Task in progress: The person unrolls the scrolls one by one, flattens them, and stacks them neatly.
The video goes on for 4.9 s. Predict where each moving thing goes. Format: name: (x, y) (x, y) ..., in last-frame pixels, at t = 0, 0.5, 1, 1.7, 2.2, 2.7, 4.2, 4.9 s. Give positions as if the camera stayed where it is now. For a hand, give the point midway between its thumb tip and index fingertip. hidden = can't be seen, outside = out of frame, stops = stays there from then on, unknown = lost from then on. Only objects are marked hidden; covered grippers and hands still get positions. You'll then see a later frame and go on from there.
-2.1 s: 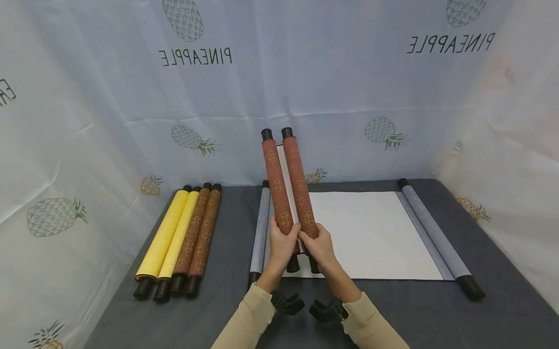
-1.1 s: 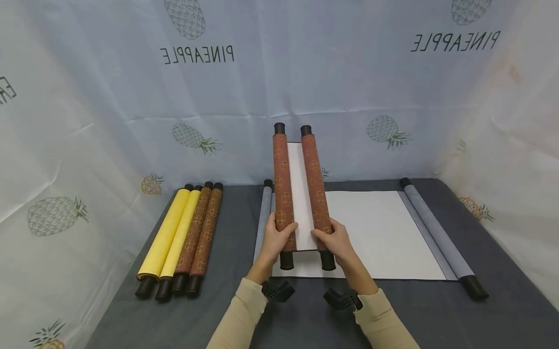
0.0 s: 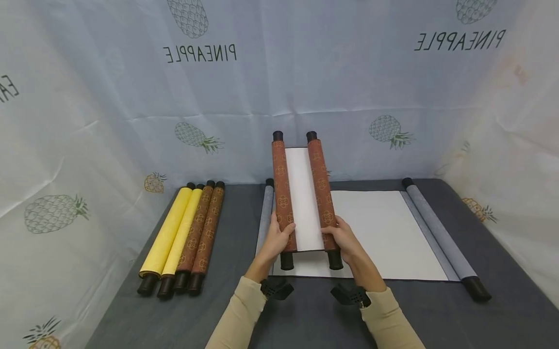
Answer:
left hand: (286, 214) (287, 214) (286, 216) (284, 217) (279, 213) (279, 213) (270, 212) (270, 210)
right hand: (325, 224) (322, 223) (328, 223) (338, 218) (341, 218) (342, 219) (355, 219) (353, 218)

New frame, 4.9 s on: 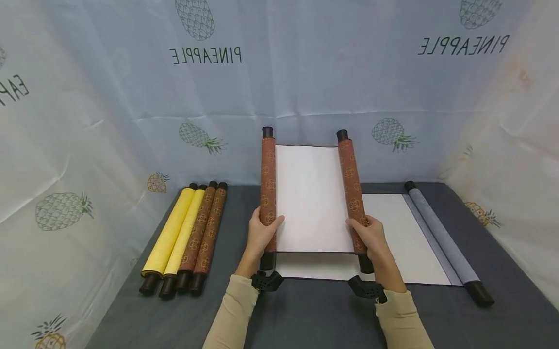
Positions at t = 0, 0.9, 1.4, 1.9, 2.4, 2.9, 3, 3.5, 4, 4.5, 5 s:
left hand: (272, 211) (268, 213) (267, 213) (262, 211) (264, 214) (262, 216) (261, 214) (257, 211) (257, 216) (253, 212) (252, 212)
right hand: (355, 220) (360, 222) (362, 221) (368, 218) (373, 219) (375, 220) (375, 220) (374, 220) (379, 220) (385, 219) (389, 222)

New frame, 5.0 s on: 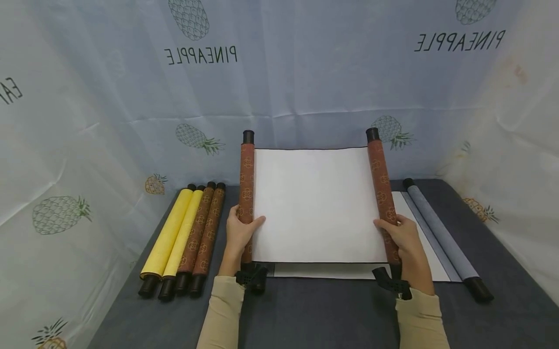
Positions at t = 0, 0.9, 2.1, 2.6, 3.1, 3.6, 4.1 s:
left hand: (250, 212) (245, 211) (236, 210) (238, 211) (234, 209) stops
right hand: (388, 220) (395, 213) (401, 214) unknown

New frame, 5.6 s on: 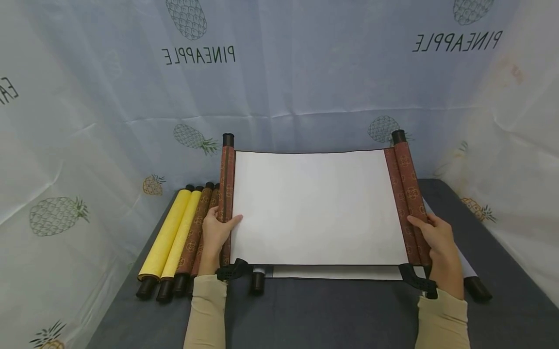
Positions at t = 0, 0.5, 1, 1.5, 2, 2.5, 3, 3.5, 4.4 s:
brown patterned scroll: (314, 207) (319, 207) (322, 208) (331, 210) (339, 218) (338, 226) (334, 232) stops
left hand: (227, 212) (225, 210) (223, 207) (233, 204) (242, 213) (245, 220) (243, 225) (244, 227) (246, 229)
right hand: (423, 215) (429, 215) (433, 217) (446, 216) (451, 225) (445, 233) (435, 234) (432, 237) (430, 237)

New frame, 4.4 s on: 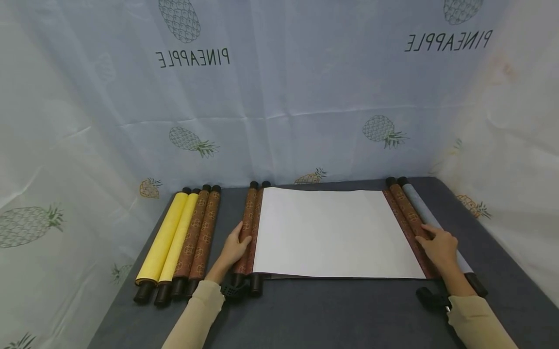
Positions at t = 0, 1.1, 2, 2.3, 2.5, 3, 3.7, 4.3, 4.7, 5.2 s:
brown patterned scroll: (197, 239) (197, 239) (197, 239) (197, 239) (198, 239) (199, 237) (217, 233) (229, 225) (244, 210) (270, 196)
left hand: (244, 231) (220, 235) (176, 251) (180, 254) (184, 252) (190, 246) (214, 254) (232, 245) (247, 232) (272, 217)
right hand: (426, 234) (326, 233) (208, 280) (199, 278) (200, 275) (206, 268) (223, 261) (244, 257) (263, 249) (285, 242)

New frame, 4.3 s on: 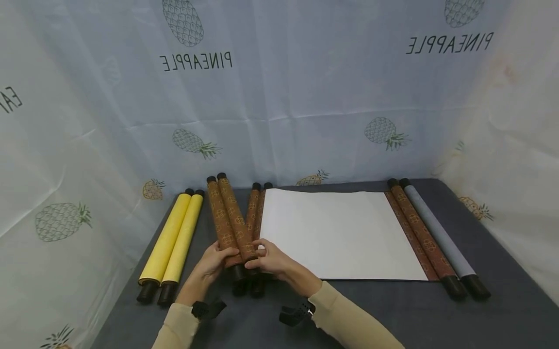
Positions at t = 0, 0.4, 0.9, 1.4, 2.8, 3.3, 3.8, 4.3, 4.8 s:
brown patterned scroll: (231, 226) (246, 212) (271, 197) (298, 199) (307, 205) stops
left hand: (234, 246) (250, 233) (274, 218) (298, 221) (303, 229) (297, 227) (299, 223) (294, 223) (289, 223)
right hand: (246, 258) (265, 250) (287, 243) (310, 226) (318, 222) (320, 222) (314, 222) (323, 220) (327, 219)

